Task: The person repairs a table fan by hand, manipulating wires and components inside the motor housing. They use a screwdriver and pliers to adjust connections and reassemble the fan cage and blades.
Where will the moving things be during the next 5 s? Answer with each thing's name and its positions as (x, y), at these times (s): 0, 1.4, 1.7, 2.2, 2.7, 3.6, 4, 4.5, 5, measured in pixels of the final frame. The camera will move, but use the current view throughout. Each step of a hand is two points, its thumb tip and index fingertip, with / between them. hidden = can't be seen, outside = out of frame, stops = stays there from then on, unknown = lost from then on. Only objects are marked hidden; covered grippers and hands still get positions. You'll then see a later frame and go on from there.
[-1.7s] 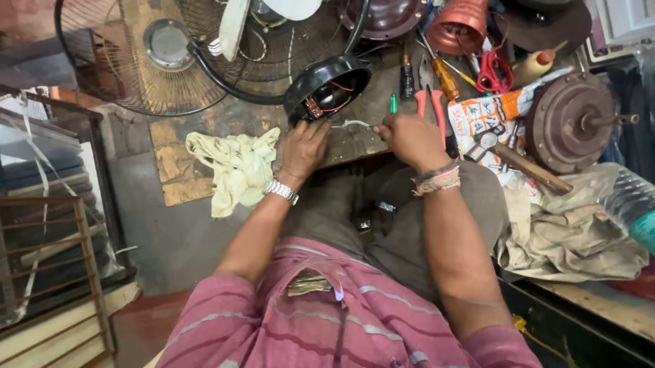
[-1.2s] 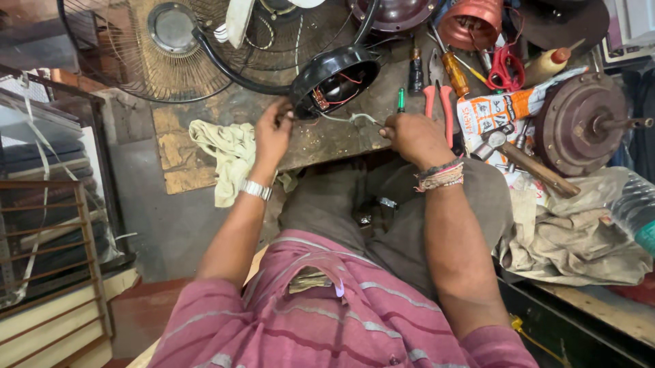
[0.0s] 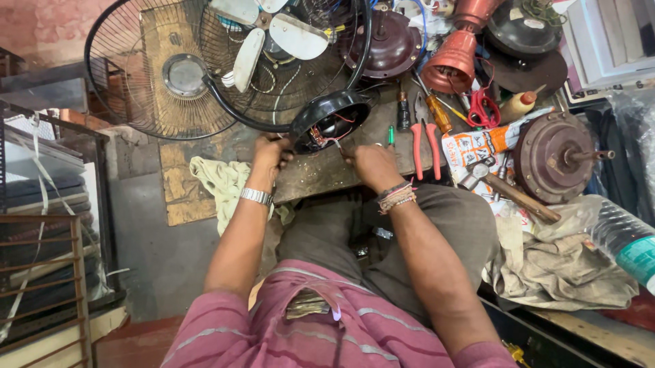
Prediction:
knotted white power cord: (338, 145) (327, 143) (326, 143) (324, 142) (330, 141) stops
small black capacitor with leads: (316, 137) (316, 137) (316, 137) (316, 137) (316, 137) (324, 155) (322, 155) (308, 156) (313, 157)
left hand: (289, 136)/(288, 131) (331, 163)/(330, 157) (332, 153)/(329, 150) (334, 156)/(332, 154) (325, 189)/(329, 178) (317, 166)/(314, 157) (339, 172)/(315, 138) (313, 168)/(302, 151) (319, 169)/(304, 154)
right hand: (347, 160)/(344, 154) (349, 159)/(349, 151) (342, 159)/(343, 148) (356, 141)/(362, 138) (363, 141)/(367, 137) (357, 161)/(356, 153) (350, 165)/(346, 159) (352, 169)/(351, 163) (358, 150)/(363, 145)

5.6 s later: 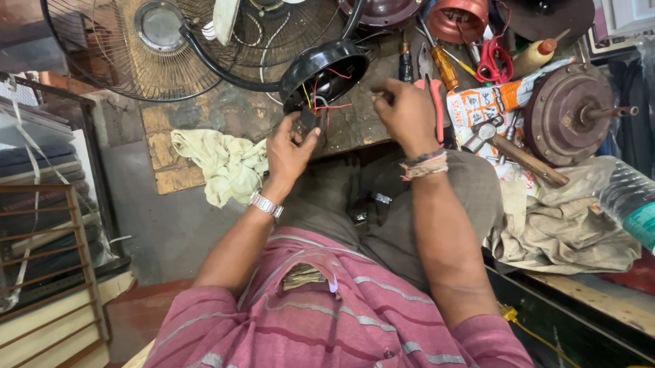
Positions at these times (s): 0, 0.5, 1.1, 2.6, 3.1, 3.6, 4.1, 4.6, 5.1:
red motor wire: (340, 74) (327, 94) (348, 74) (337, 100) (338, 100) (344, 99) (341, 94) (347, 96) (336, 92)
left hand: (316, 130)/(300, 114) (312, 131)/(296, 114) (313, 129)/(297, 111) (329, 114)/(318, 100) (329, 108)/(311, 88) (337, 109)/(327, 92) (328, 97)/(314, 91) (338, 100)/(325, 92) (310, 135)/(301, 105)
right hand: (372, 99)/(373, 87) (338, 121)/(338, 112) (366, 86)/(365, 83) (368, 109)/(368, 98) (344, 109)/(346, 95) (350, 106)/(353, 102) (398, 78)/(396, 64) (352, 104)/(357, 98) (395, 85)/(403, 83)

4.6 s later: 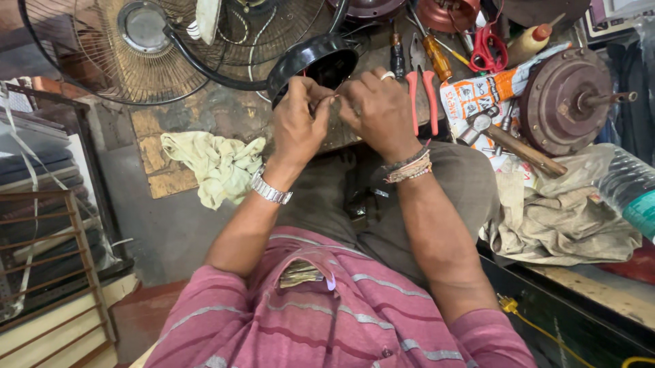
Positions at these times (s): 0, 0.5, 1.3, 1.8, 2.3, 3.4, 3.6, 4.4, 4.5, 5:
pale yellow cloth: (215, 165) (215, 165) (271, 112) (381, 87) (200, 119) (200, 141) stops
thin black cable: hidden hidden hidden hidden hidden (359, 31) (360, 29) (422, 28) (409, 32) (383, 41)
left hand: (330, 96)/(316, 89) (302, 133)/(291, 103) (264, 141)/(266, 125) (364, 166)/(346, 126) (211, 123)/(203, 121) (261, 122)/(252, 109) (258, 123)/(247, 111) (261, 120)/(252, 109) (261, 115)/(251, 104) (282, 122)/(282, 108)
right hand: (344, 100)/(349, 93) (387, 78)/(395, 75) (302, 155)/(303, 108) (415, 78)/(390, 66) (294, 190)/(283, 185) (378, 26)/(374, 9) (372, 57)/(362, 25) outside outside/(459, 3) (387, 70)/(386, 63)

